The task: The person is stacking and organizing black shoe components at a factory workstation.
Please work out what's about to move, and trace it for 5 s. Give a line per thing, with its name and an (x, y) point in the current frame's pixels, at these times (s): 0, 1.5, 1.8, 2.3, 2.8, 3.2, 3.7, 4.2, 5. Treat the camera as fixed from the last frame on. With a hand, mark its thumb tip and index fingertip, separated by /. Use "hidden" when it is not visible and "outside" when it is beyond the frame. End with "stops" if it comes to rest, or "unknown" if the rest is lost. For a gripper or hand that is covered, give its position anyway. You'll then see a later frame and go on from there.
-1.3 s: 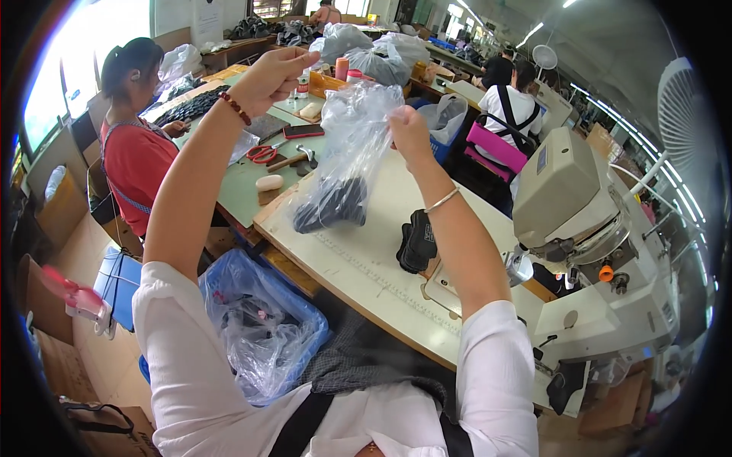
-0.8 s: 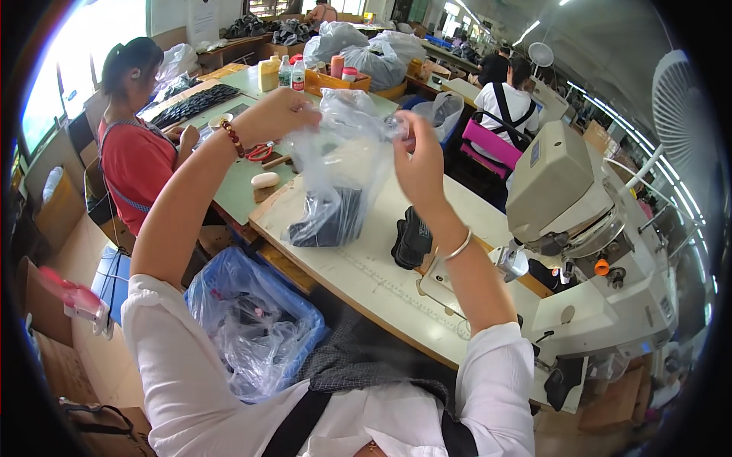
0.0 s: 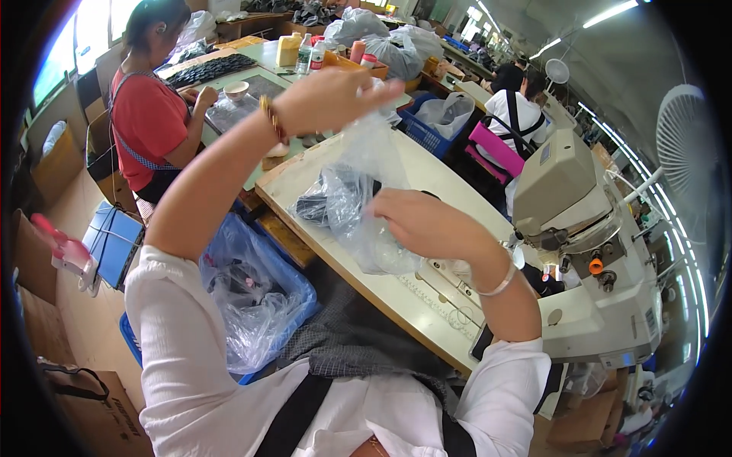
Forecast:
clear plastic bag: (360, 194) (377, 206) (384, 208) (379, 205) (384, 178) (374, 173) (327, 185) (432, 213) (432, 213)
thick stack of black shoe pieces: (343, 197) (339, 205) (345, 202) (331, 207) (354, 185) (350, 174) (381, 165) (431, 323) (436, 309)
small bundle of black shoe pieces: (313, 208) (332, 198) stops
thin white rubber band: hidden hidden hidden hidden hidden hidden (369, 172) (422, 349) (436, 311)
left hand: (390, 100)/(362, 89) (312, 178)/(315, 186) (333, 161)/(339, 171) (334, 169)/(334, 174) (325, 138)/(322, 145) (334, 168)/(329, 153) (287, 172)/(288, 154) (399, 350)/(404, 297) (434, 324)/(427, 299)
right hand: (383, 224)/(374, 219) (335, 219)/(347, 172) (336, 203)/(344, 190) (329, 217)/(333, 198) (349, 206)/(365, 160) (347, 194)/(355, 157) (396, 174)/(385, 150) (427, 351)/(439, 304) (442, 317)/(452, 298)

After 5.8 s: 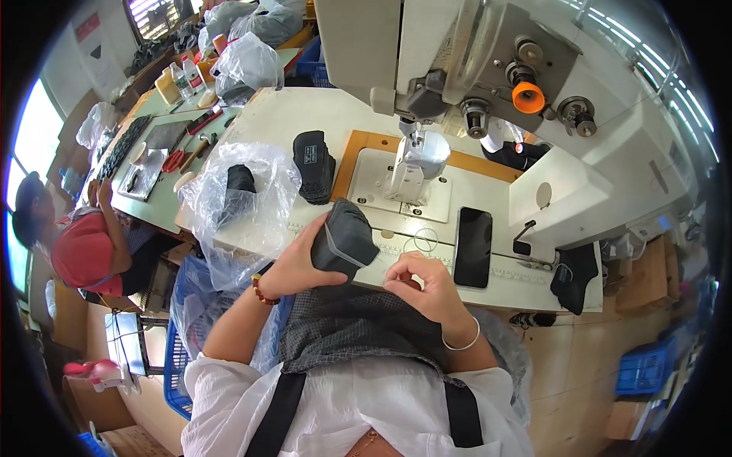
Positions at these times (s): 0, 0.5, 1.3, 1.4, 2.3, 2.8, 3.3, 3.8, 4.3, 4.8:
thick stack of black shoe pieces: (344, 241) (363, 272) (366, 237) (365, 238) (363, 243) (361, 246) (359, 247) (337, 277) (316, 305) (338, 318)
thin white rubber band: (340, 249) (420, 243) hidden hidden (427, 236) stops
left hand: (346, 278)/(337, 216) (343, 298)/(372, 230) (350, 264)/(370, 203) (351, 269)/(369, 204) (353, 275)/(369, 201) (348, 280)/(366, 208) (348, 281)/(349, 205) (324, 312)/(362, 271) (268, 307)/(339, 280) (288, 313)/(350, 298)
right hand: (387, 284)/(393, 280) (425, 238)/(428, 238) (371, 271)/(380, 201) (370, 273)/(382, 203) (368, 277)/(377, 208) (368, 283)/(376, 208) (369, 278)/(382, 218) (342, 315)/(369, 252) (354, 322)/(356, 287) (370, 311)/(366, 290)

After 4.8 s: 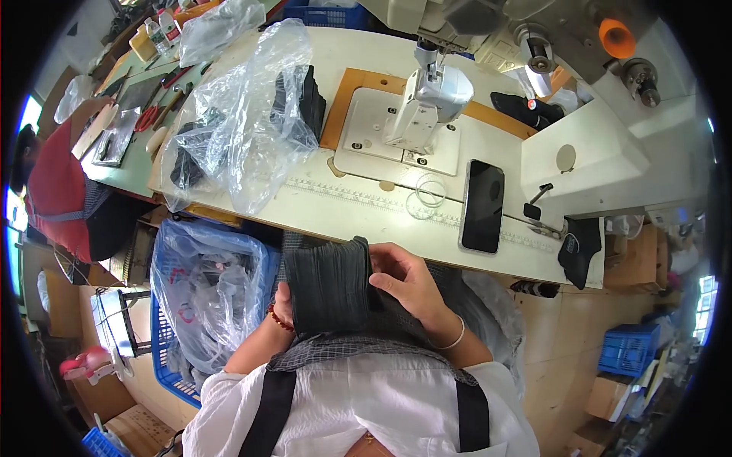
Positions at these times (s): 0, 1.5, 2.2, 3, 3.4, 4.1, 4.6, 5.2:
right hand: (367, 278)/(362, 253) (360, 283)/(366, 267) (364, 278)/(368, 264) (361, 279)/(367, 268) (365, 276)/(368, 265) (363, 279)/(368, 264) (352, 283)/(362, 270) (356, 279)/(361, 269)

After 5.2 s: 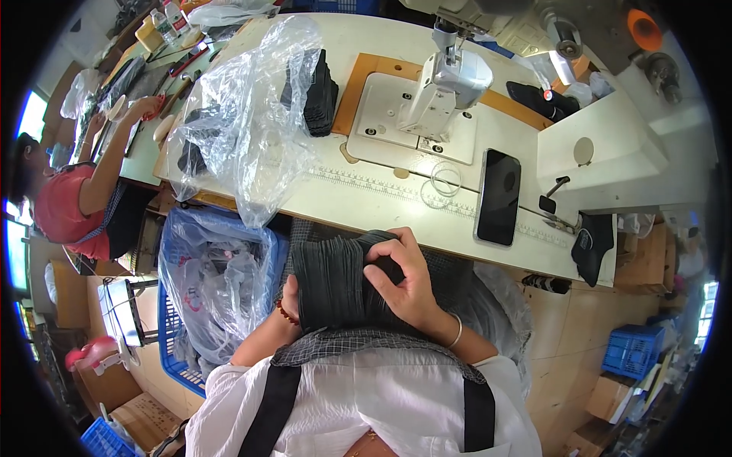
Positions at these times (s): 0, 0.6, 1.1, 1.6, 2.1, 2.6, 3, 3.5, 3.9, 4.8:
right hand: (368, 269)/(373, 259) (365, 273)/(374, 259) (365, 273)/(373, 261) (361, 275)/(373, 263) (367, 271)/(372, 262) (362, 278)/(372, 265) (356, 281)/(366, 268) (352, 286)/(364, 270) stops

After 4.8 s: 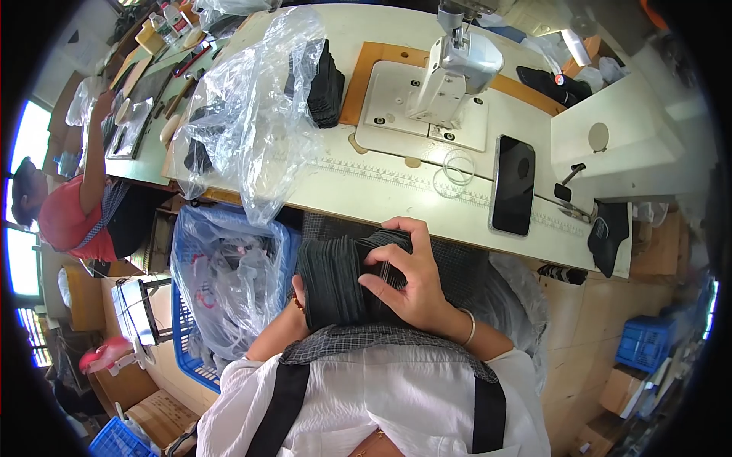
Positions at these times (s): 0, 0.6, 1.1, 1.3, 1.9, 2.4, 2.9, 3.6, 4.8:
left hand: (290, 271)/(355, 248) (297, 275)/(358, 250) (293, 279)/(352, 250) (294, 282)/(351, 249) (299, 278)/(358, 245) (302, 281)/(362, 245) (298, 280)/(360, 247) (315, 271)/(361, 242) (321, 294)/(361, 259)
right hand: (364, 281)/(375, 262) (364, 281)/(377, 265) (372, 277)/(378, 262) (377, 272)/(378, 255) (368, 274)/(376, 259) (365, 276)/(376, 260) (366, 275)/(377, 260) (359, 280)/(367, 264) (380, 275)/(385, 260)

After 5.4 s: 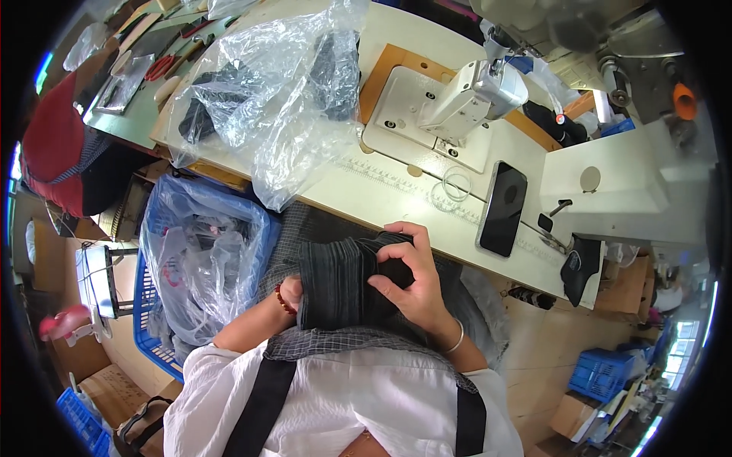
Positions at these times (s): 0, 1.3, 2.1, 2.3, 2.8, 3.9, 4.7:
left hand: (294, 273)/(356, 265) (296, 281)/(354, 254) (319, 282)/(345, 255) (299, 273)/(350, 250) (304, 271)/(351, 246) (300, 270)/(354, 248) (307, 270)/(357, 248)
right hand: (371, 281)/(382, 261) (368, 273)/(372, 262) (362, 274)/(371, 262) (366, 271)/(371, 261) (358, 277)/(372, 263) (358, 276)/(367, 264) (356, 278)/(365, 268)

